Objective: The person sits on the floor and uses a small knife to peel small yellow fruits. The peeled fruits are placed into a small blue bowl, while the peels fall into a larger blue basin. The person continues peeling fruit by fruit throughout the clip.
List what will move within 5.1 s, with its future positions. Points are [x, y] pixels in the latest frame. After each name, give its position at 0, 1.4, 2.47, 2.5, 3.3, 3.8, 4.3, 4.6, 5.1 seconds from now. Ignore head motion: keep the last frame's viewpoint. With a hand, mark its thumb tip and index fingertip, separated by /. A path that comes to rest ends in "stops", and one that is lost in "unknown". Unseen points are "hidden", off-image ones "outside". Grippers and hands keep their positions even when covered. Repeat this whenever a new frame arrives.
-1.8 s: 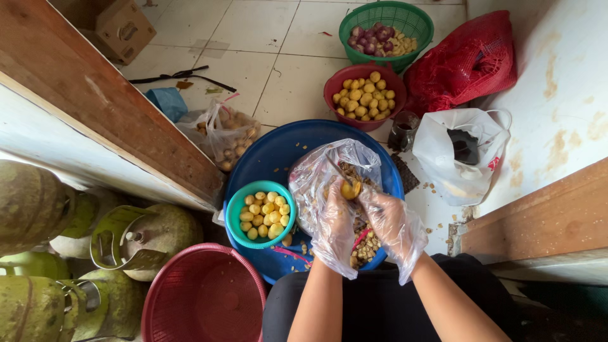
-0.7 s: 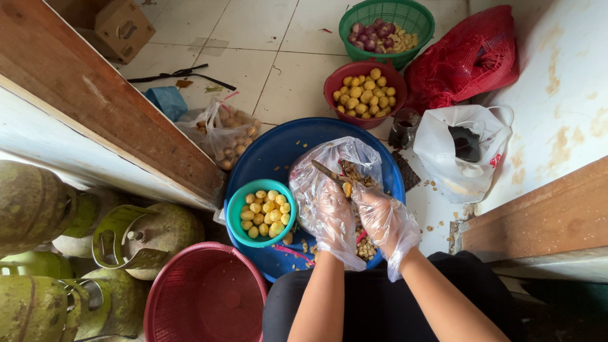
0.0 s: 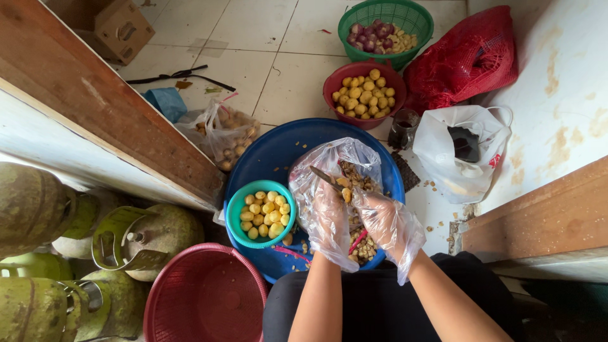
small knife: [332, 181] [337, 175] [336, 180] [336, 180] [358, 182] [331, 181] stops
small yellow fruit: [343, 187] [343, 190] [341, 192] [341, 192] [349, 179] [340, 186] [342, 183] [356, 187] [343, 184]
left hand: [327, 178]/[342, 181] [328, 181]/[345, 186] [328, 174]/[340, 191] [328, 174]/[339, 192] [340, 178]/[352, 173] [331, 185]/[341, 174] [340, 187]/[334, 173] [346, 185]/[349, 188] [335, 190]/[333, 172]
right hand: [355, 201]/[357, 202] [353, 193]/[353, 204] [358, 203]/[355, 204] [358, 203]/[356, 205] [369, 190]/[364, 203] [358, 203]/[352, 195] [356, 197]/[353, 196] [365, 195]/[358, 184] [357, 200]/[356, 204]

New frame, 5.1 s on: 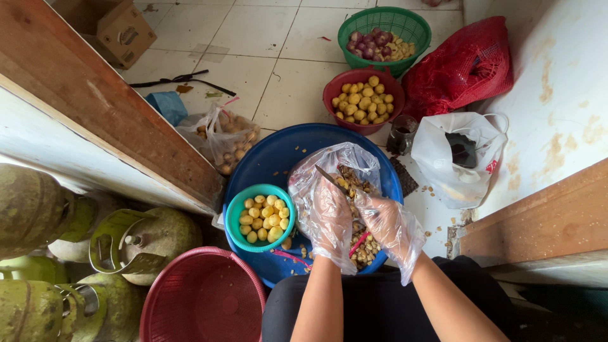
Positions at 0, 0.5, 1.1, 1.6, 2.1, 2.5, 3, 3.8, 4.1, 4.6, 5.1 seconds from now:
small knife: [334, 181] [334, 181] [333, 181] [328, 185] [334, 181] [339, 178] [353, 187] [348, 193] [328, 203] [336, 212] [329, 194]
small yellow fruit: [342, 186] [356, 191] [343, 182] [339, 185] [342, 186] [349, 190] [343, 188] [336, 200] [334, 224] [326, 223] [337, 191]
left hand: [334, 192]/[332, 174] [347, 186]/[352, 185] [334, 187]/[346, 184] [332, 186]/[344, 183] [331, 185]/[344, 178] [335, 184]/[347, 178] [329, 175]/[348, 191] [319, 196]/[337, 189] [318, 220]/[338, 207] [305, 215]/[320, 217] [324, 189]/[338, 185]
right hand: [356, 202]/[354, 206] [370, 199]/[362, 190] [355, 201]/[350, 195] [351, 203]/[346, 194] [355, 199]/[353, 203] [358, 197]/[353, 193] [363, 199]/[359, 205] [356, 208]/[349, 211] [355, 229]/[351, 225] [355, 227]/[355, 225] [360, 213]/[351, 200]

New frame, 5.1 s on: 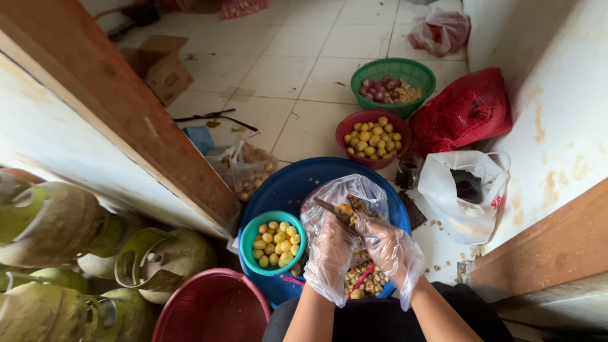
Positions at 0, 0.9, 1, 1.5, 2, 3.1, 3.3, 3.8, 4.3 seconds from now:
small knife: [335, 212] [335, 214] [334, 214] [332, 213] [346, 194] [334, 215] [336, 215] [353, 203] [352, 210]
small yellow fruit: [344, 212] [344, 214] [343, 214] [343, 214] [356, 221] [345, 212] [346, 213] [361, 219] [363, 210]
left hand: [332, 209]/[345, 206] [333, 212]/[348, 212] [333, 212]/[347, 213] [331, 212]/[346, 209] [349, 211]/[363, 216] [331, 206]/[345, 214] [333, 206]/[346, 210] [351, 206]/[356, 221] [351, 199]/[365, 209]
right hand: [363, 231]/[355, 219] [359, 232]/[354, 226] [357, 230]/[351, 225] [354, 230]/[349, 218] [363, 221]/[359, 222] [357, 231]/[351, 224] [359, 226]/[355, 221] [370, 224]/[368, 224] [372, 230]/[370, 228]

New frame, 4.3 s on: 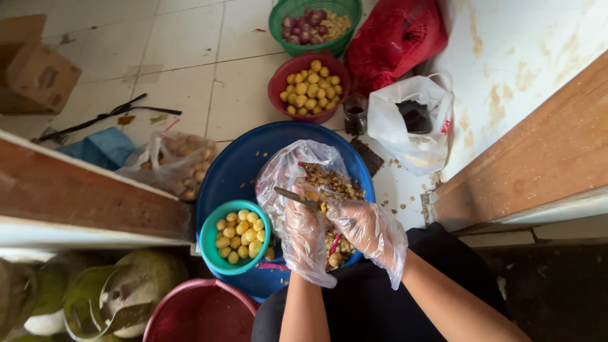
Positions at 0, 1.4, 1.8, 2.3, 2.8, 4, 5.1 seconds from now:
small knife: [302, 199] [310, 172] [317, 172] [309, 178] [306, 182] [307, 180] [328, 178]
small yellow fruit: [313, 198] [317, 186] [318, 181] [320, 185] [317, 185] [315, 182] [325, 188]
left hand: [296, 190]/[316, 194] [308, 181]/[309, 172] [298, 173]/[317, 172] [306, 185]/[315, 180] [303, 186]/[317, 180] [301, 181]/[315, 177] [308, 176]/[330, 180]
right hand: [329, 216]/[326, 213] [328, 195]/[327, 193] [330, 190]/[331, 202] [331, 200]/[328, 193] [330, 203]/[325, 196] [330, 201]/[327, 196] [336, 192]/[329, 190]

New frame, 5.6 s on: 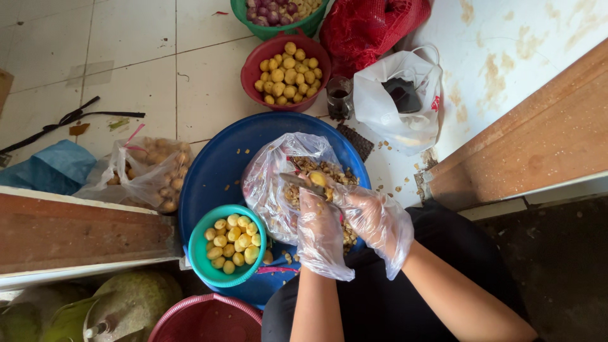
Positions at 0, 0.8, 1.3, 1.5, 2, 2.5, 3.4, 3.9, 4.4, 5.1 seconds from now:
small knife: [308, 185] [307, 184] [304, 187] [304, 187] [323, 177] [330, 178] [307, 190] [323, 173] [301, 191] [302, 189]
small yellow fruit: [318, 179] [319, 178] [318, 184] [319, 186] [324, 189] [328, 191] [321, 183] [328, 189] [313, 185] [313, 185]
left hand: [303, 183]/[322, 182] [302, 179]/[320, 176] [300, 186]/[310, 177] [300, 185]/[311, 177] [303, 184]/[319, 173] [314, 181]/[327, 179] [303, 182]/[323, 179] [311, 184]/[328, 177] [299, 189]/[313, 178] [293, 189]/[310, 177]
right hand: [337, 200]/[329, 190] [340, 198]/[332, 185] [336, 201]/[328, 191] [335, 203]/[327, 193] [341, 198]/[338, 200] [340, 191]/[337, 193] [336, 205]/[327, 192] [344, 192]/[330, 188] [332, 206]/[324, 197] [333, 209]/[325, 199]

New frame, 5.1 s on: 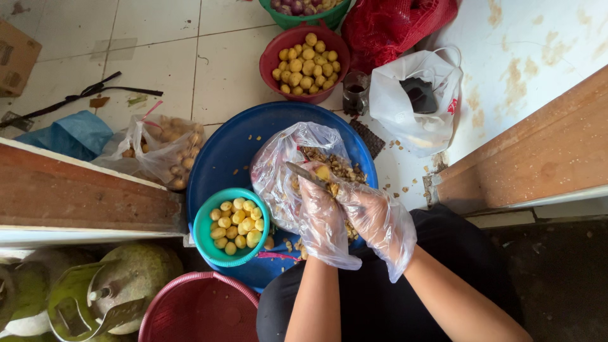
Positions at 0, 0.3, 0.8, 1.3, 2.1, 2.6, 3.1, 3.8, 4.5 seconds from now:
small knife: [312, 178] [329, 168] [318, 174] [337, 167] [312, 176] [312, 174] [315, 168] [312, 173] [309, 180]
left hand: [303, 177]/[320, 166] [313, 174]/[332, 167] [319, 177]/[333, 168] [316, 166]/[334, 166] [305, 177]/[322, 161] [303, 184]/[319, 165] [309, 179]/[314, 165] [308, 177]/[328, 167] [305, 178]/[324, 173]
right hand: [341, 199]/[333, 188] [349, 189]/[338, 182] [346, 195]/[342, 188] [351, 181]/[345, 188] [341, 196]/[336, 187] [340, 195]/[333, 180] [339, 190]/[333, 180] [341, 193]/[334, 184] [341, 199]/[334, 186]

